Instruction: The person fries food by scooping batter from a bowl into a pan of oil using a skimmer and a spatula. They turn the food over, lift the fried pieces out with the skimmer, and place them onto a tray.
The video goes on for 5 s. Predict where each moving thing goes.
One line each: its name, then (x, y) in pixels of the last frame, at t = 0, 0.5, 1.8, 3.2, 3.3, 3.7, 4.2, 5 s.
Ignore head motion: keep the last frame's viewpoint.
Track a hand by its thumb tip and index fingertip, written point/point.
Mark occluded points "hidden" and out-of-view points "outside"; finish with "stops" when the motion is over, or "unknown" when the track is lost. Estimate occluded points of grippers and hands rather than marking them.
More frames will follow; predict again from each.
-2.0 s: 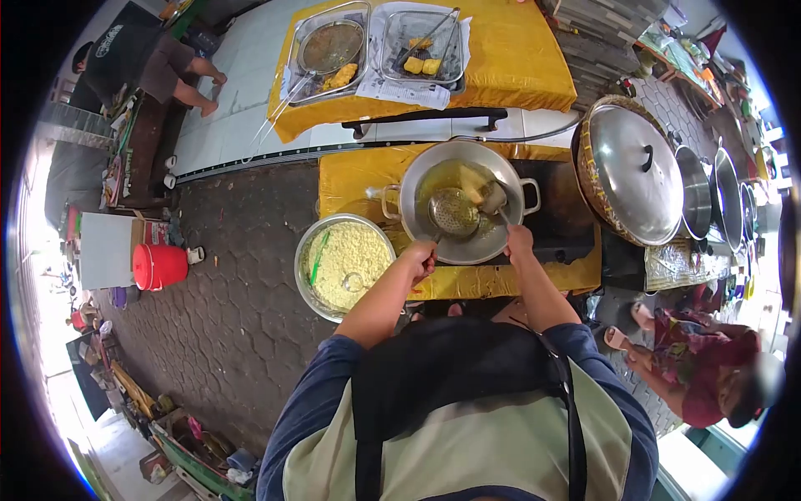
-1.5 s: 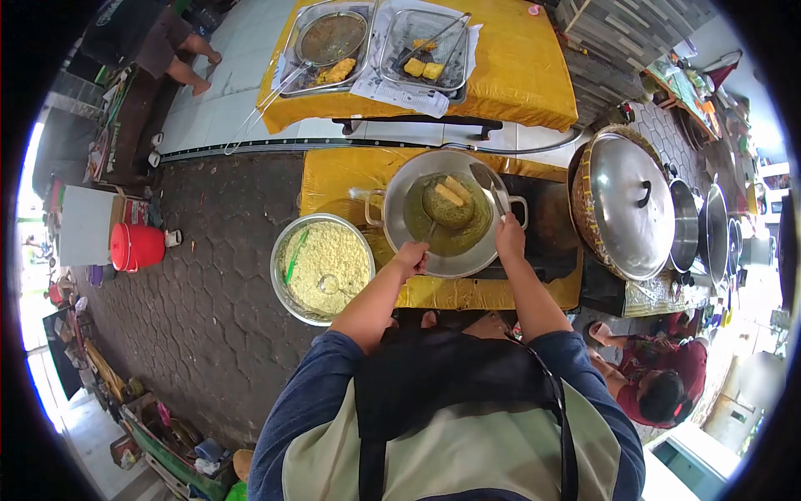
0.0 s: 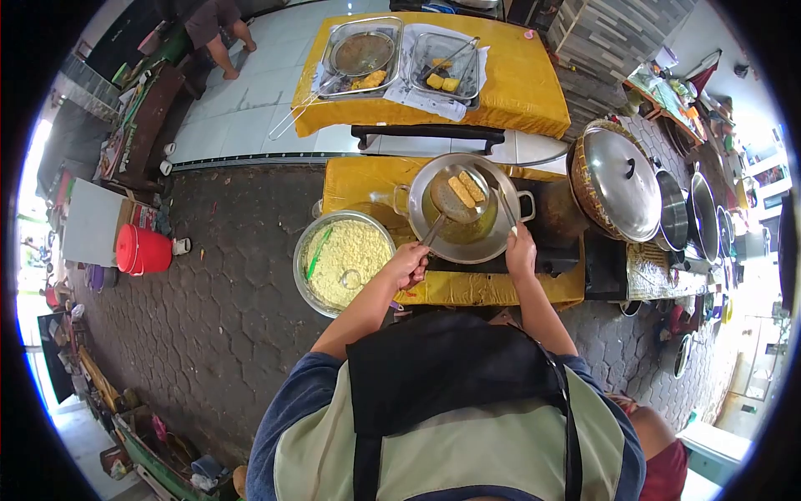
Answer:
round perforated metal skimmer: (458, 197) (461, 172) (484, 147) (464, 151) (459, 167) (454, 205) (457, 201) (467, 197)
long-handled metal spatula: (498, 192) (518, 200) (527, 211) (519, 211) (518, 207) (501, 207) (488, 206) (504, 200)
golden oblong fritter: (462, 192) (467, 176) (491, 154) (465, 161) (460, 174) (456, 209) (454, 210) (469, 197)
golden oblong fritter: (472, 187) (476, 163) (502, 142) (477, 145) (471, 161) (466, 198) (471, 206) (480, 189)
left hand: (428, 249)/(428, 250) (424, 242)/(421, 246) (438, 233)/(431, 236) (428, 237)/(433, 235) (429, 240)/(431, 241) (434, 256)/(431, 262) (438, 252)/(433, 258) (443, 253)/(439, 258)
right hand: (516, 234)/(523, 222) (530, 248)/(537, 240) (537, 254)/(543, 249) (531, 253)/(534, 250) (530, 250)/(534, 246) (521, 251)/(524, 241) (519, 262)/(521, 249) (525, 247)/(531, 232)

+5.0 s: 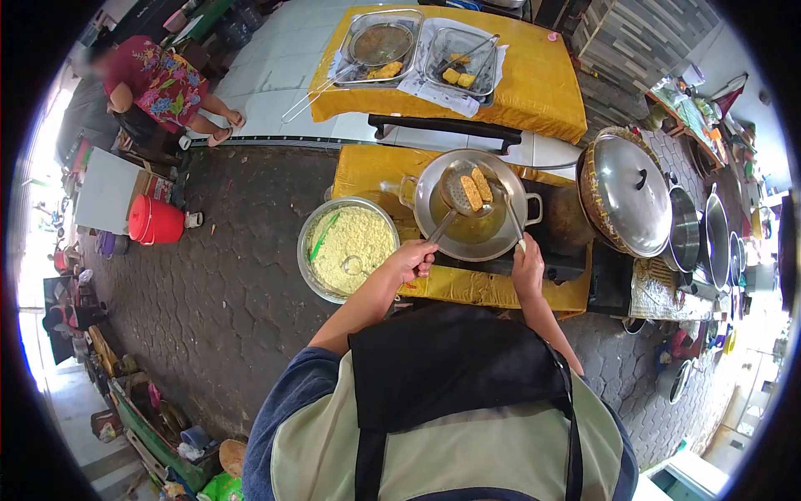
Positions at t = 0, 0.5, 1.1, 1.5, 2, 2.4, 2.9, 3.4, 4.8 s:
round perforated metal skimmer: (467, 192) (464, 190) (472, 160) (461, 190) (468, 180) (482, 153) (470, 169) (443, 22) (445, 64)
long-handled metal spatula: (504, 198) (512, 191) (529, 188) (529, 196) (528, 200) (529, 201) (523, 195) (510, 188) (474, 65)
golden oblong fritter: (471, 193) (468, 192) (475, 160) (466, 187) (473, 177) (488, 148) (470, 162) (446, 22) hidden
golden oblong fritter: (482, 185) (478, 183) (486, 151) (477, 179) (483, 170) (500, 140) (479, 152) (458, 17) hidden
left hand: (438, 246)/(433, 251) (437, 244)/(432, 247) (439, 229)/(433, 235) (434, 238)/(430, 243) (444, 233)/(443, 237) (445, 221)/(449, 222) (439, 210)/(443, 218) (436, 60)/(430, 62) (402, 94)/(397, 101)
right hand: (522, 248)/(529, 233) (528, 246)/(535, 230) (539, 242)/(547, 234) (540, 248)/(546, 243) (539, 249)/(543, 244) (539, 249)/(544, 245) (537, 245)/(540, 241) (527, 242)/(532, 235) (482, 91)/(482, 95)

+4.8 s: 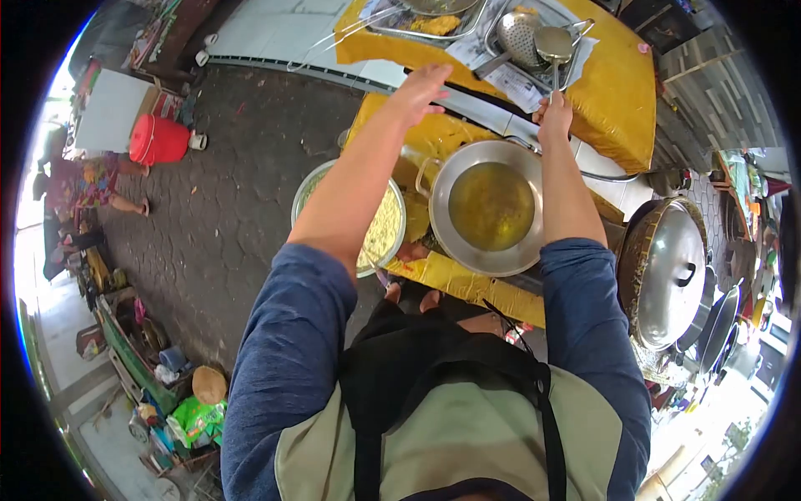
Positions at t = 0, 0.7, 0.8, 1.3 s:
left hand: (451, 71)/(441, 73) (331, 341)/(326, 335) (333, 348)/(330, 342) (320, 331)/(319, 323)
right hand: (556, 92)/(553, 94) (532, 154)/(535, 150) (471, 206)/(472, 201) (367, 288)/(384, 278)

